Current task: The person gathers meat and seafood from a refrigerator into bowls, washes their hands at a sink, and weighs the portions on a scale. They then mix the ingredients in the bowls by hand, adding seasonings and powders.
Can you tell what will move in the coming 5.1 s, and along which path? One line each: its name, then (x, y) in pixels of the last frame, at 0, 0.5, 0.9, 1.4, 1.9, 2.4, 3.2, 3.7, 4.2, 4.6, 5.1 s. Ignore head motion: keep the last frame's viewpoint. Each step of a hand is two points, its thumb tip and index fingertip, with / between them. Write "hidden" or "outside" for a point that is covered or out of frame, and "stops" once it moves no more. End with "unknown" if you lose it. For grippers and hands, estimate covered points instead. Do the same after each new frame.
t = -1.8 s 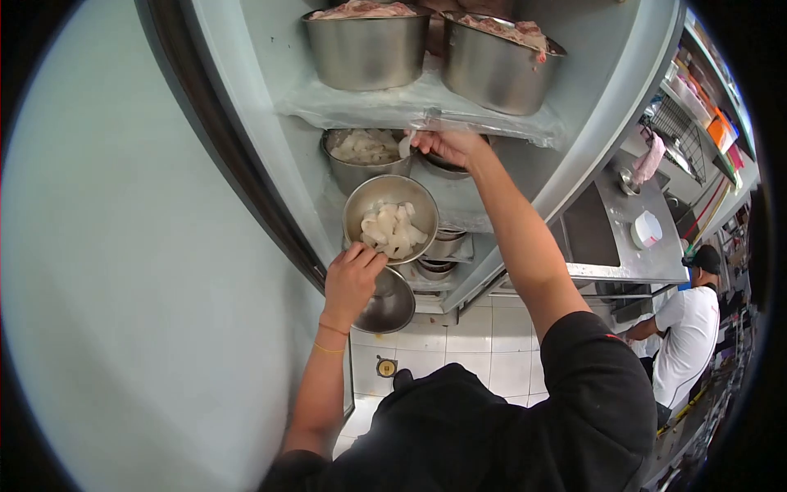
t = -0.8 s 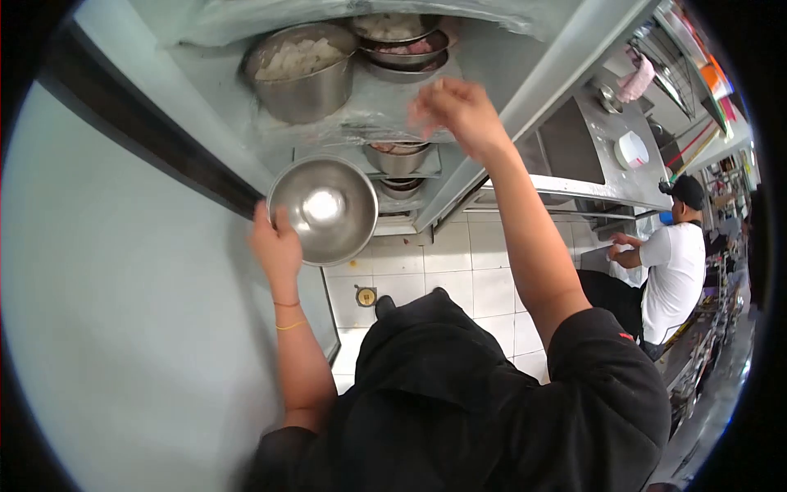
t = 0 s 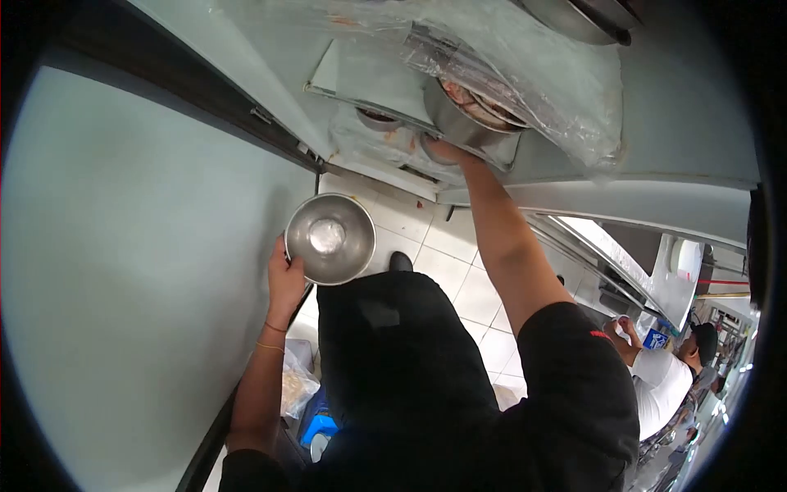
steel bowl for red meat: (330, 239) (387, 182) (411, 170) (410, 171) (412, 177) (399, 182) (399, 176) (408, 181) (397, 218) (414, 224) outside
red meat pieces: hidden hidden hidden hidden (404, 181) (393, 184) (390, 181) (398, 188) (383, 235) (417, 267) hidden
left hand: (297, 255)/(296, 231) (364, 197)/(360, 178) (392, 182)/(386, 169) (390, 186)/(385, 168) (392, 189)/(393, 165) (377, 197)/(374, 173) (377, 182)/(376, 170) (383, 194)/(383, 173) (367, 243)/(363, 214) (383, 256)/(390, 215) unknown
right hand: (425, 135)/(433, 115) (420, 141)/(437, 121) (441, 117)/(446, 112) (452, 113)/(450, 113) (423, 177)/(416, 172) (426, 120)/(435, 113) (439, 138)/(444, 129) (410, 188)/(398, 177) (394, 211)/(381, 208) (441, 257)/(430, 247) (637, 291)/(632, 287)

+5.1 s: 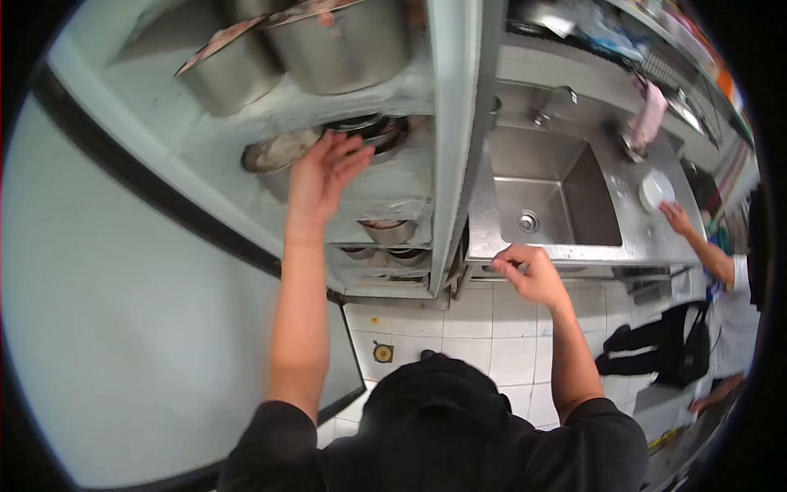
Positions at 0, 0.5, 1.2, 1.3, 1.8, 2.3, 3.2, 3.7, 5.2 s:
steel bowl of white seafood: (365, 128) (365, 128) (365, 128) (365, 128) (365, 128) (365, 128) (365, 128) (364, 154) hidden
steel bowl for red meat: (357, 121) (357, 121) (357, 121) (357, 121) (357, 121) (357, 121) (357, 121) (355, 136) hidden
steel bowl of pink and white meat slices: (363, 137) (363, 137) (363, 137) (363, 137) (363, 137) (363, 137) (363, 137) (371, 172) hidden
steel bowl of pale pink meat: hidden hidden hidden hidden hidden hidden (366, 148) (377, 186) hidden
red meat pieces: hidden hidden hidden hidden hidden hidden hidden (355, 136) (731, 368)
refrigerator door: (148, 320) (148, 320) (148, 320) (148, 320) (148, 320) (148, 320) (148, 320) (123, 313) hidden
left hand: (326, 139)/(345, 138) (358, 384)/(349, 383) (548, 186)/(549, 190) (552, 154)/(554, 161) (551, 130)/(557, 134) (521, 202)/(521, 210) (424, 343)/(420, 336) (377, 397)/(346, 400) (717, 306)/(716, 300)
right hand: (498, 261)/(499, 261) (568, 139)/(564, 139) (548, 139)/(546, 141) (546, 132)/(542, 137) (554, 130)/(553, 134) (562, 144)/(563, 144) (370, 139)/(369, 144) (382, 178)/(378, 176) (726, 381)/(726, 378)

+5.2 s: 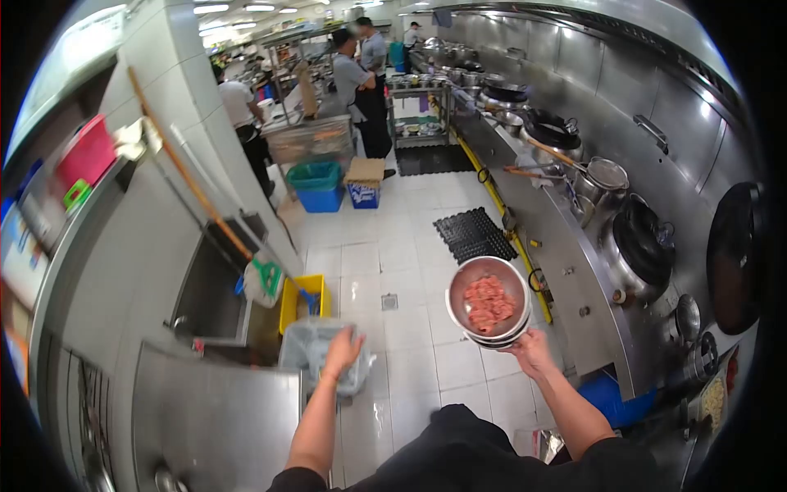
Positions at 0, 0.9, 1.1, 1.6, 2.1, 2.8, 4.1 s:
steel bowl of white seafood: (491, 310) (343, 147) (323, 139) (287, 125) (264, 117) (262, 113) (301, 86)
steel bowl for red meat: (488, 296) (339, 142) (319, 130) (272, 124) (261, 114) (255, 103) (270, 90)
red meat pieces: (488, 303) (345, 152) (326, 139) (276, 131) (265, 120) (258, 108) (274, 95)
purple cloth: hidden hidden hidden (295, 107) (295, 107) (295, 107) (260, 96)
left hand: (361, 332)/(352, 324) (297, 202)/(293, 209) (291, 148)/(289, 152) (260, 146)/(261, 150) (243, 122)/(247, 124) (251, 107)/(248, 108) (268, 92)/(268, 92)
right hand: (512, 328)/(505, 327) (354, 151)/(352, 155) (332, 135)/(332, 139) (283, 125)/(282, 129) (270, 120)/(268, 122) (265, 119)/(264, 120) (274, 93)/(274, 92)

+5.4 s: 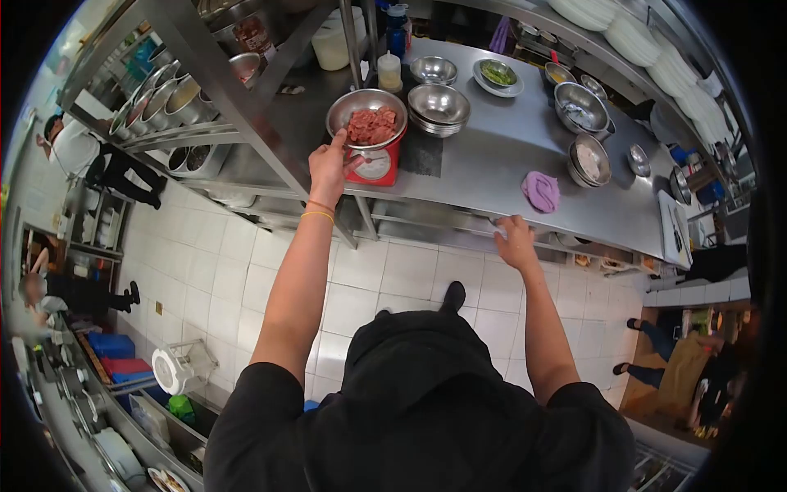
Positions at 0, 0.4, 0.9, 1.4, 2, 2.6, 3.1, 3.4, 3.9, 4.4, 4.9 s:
steel bowl for red meat: (366, 119) (371, 118) (372, 120) (371, 121) (370, 119) (370, 118) (371, 119) (364, 137) (281, 229) (338, 226) (364, 114)
red meat pieces: (371, 125) (374, 126) (369, 141) (373, 126) (373, 127) (375, 126) (375, 124) (350, 143) (273, 233) (324, 161) (380, 96)
small piece of red meat: hidden hidden hidden (357, 89) (363, 94) (387, 71) (415, 97) (427, 109) stops
left hand: (343, 127)/(344, 138) (352, 131)/(345, 138) (346, 134)/(341, 137) (347, 132)/(342, 142) (343, 127)/(340, 135) (341, 124)/(335, 137) (349, 136)/(338, 138) (339, 158)/(329, 156) (267, 247)/(259, 245) (310, 228)/(305, 220) (345, 127)/(338, 123)
right hand: (498, 233)/(500, 219) (423, 146)/(419, 131) (378, 126)/(366, 123) (378, 91)/(376, 86) (370, 87)/(367, 83) (394, 63)/(394, 60) (411, 90)/(400, 79) (374, 155)/(353, 153) (283, 231)/(274, 225) (328, 255)/(336, 258) (372, 77)/(371, 87)

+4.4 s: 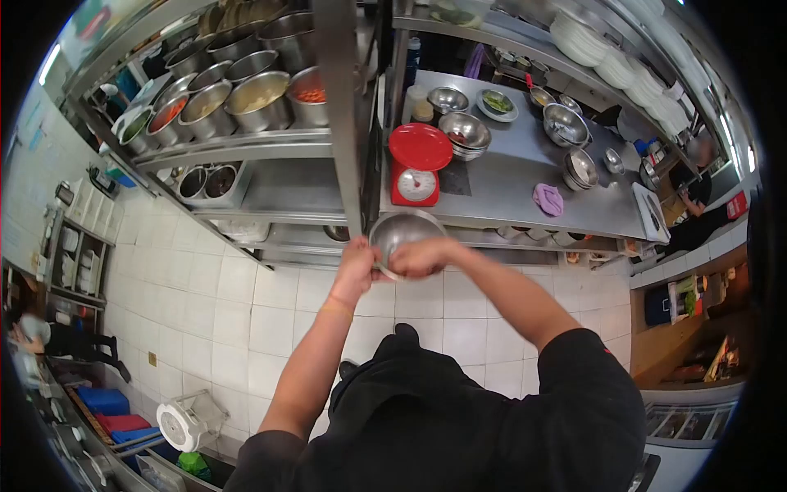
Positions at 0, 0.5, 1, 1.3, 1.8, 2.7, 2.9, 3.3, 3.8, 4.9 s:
steel bowl for red meat: (408, 244) (423, 138) (423, 141) (421, 142) (419, 141) (395, 235) (290, 286) (211, 287) (218, 260) (604, 213)
red meat pieces: (394, 181) (436, 122) (431, 121) (430, 122) (412, 152) (391, 252) (289, 293) (211, 291) (217, 264) hidden
left hand: (379, 248)/(372, 240) (404, 150)/(396, 147) (399, 136)/(389, 147) (399, 147)/(390, 148) (403, 153)/(394, 150) (369, 252)/(365, 249) (289, 307)/(285, 310) (216, 309)/(213, 309) (224, 279)/(218, 281) (587, 215)/(584, 215)
right hand: (399, 273)/(403, 275) (425, 106)/(430, 114) (418, 102)/(418, 111) (417, 106)/(415, 114) (423, 147)/(415, 142) (391, 254)/(389, 251) (291, 277)/(293, 280) (244, 232)/(251, 228) (236, 252)/(234, 240) (585, 224)/(582, 214)

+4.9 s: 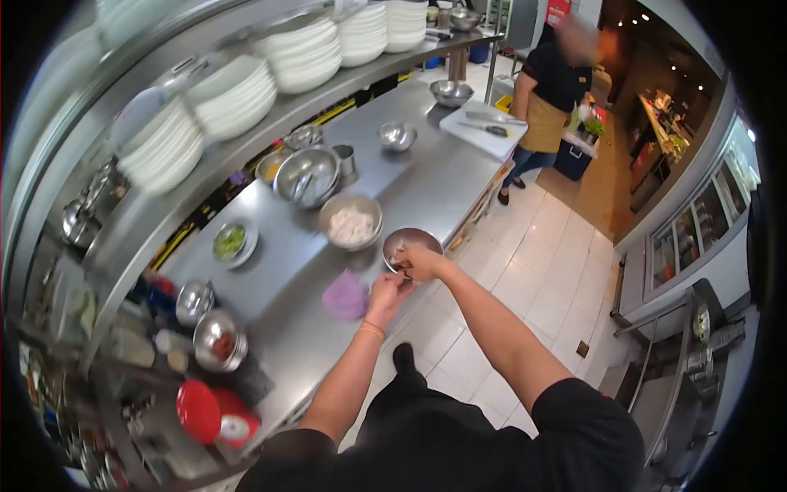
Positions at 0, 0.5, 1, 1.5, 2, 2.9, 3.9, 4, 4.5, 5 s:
steel bowl of white seafood: (350, 221) (350, 221) (350, 221) (350, 221) (320, 224) (289, 286) stops
steel bowl for red meat: (412, 252) (436, 144) (432, 125) (427, 106) (421, 88) hidden hidden hidden hidden hidden
steel bowl of pink and white meat slices: hidden hidden hidden hidden (351, 231) (396, 180) stops
steel bowl of pale pink meat: hidden hidden hidden hidden (364, 239) (348, 253) (222, 390) (193, 405) (188, 422) (189, 427)
red meat pieces: hidden (433, 147) (429, 127) (425, 108) (421, 90) hidden hidden hidden hidden hidden
left hand: (397, 268)/(396, 269) (410, 164)/(405, 169) (369, 134)/(366, 150) (344, 193)/(339, 196) (311, 246)/(315, 249) (330, 281)/(327, 280) (227, 418)/(225, 418) (203, 420)/(200, 421) (190, 432)/(194, 436) (186, 444)/(198, 448)
right hand: (408, 271)/(396, 263) (435, 170)/(430, 167) (419, 119)/(417, 118) (408, 108)/(405, 103) (361, 207)/(363, 207) (425, 194)/(431, 203) (413, 304)/(416, 307) (399, 309)/(401, 312) (355, 348)/(359, 349) (346, 415)/(351, 413)

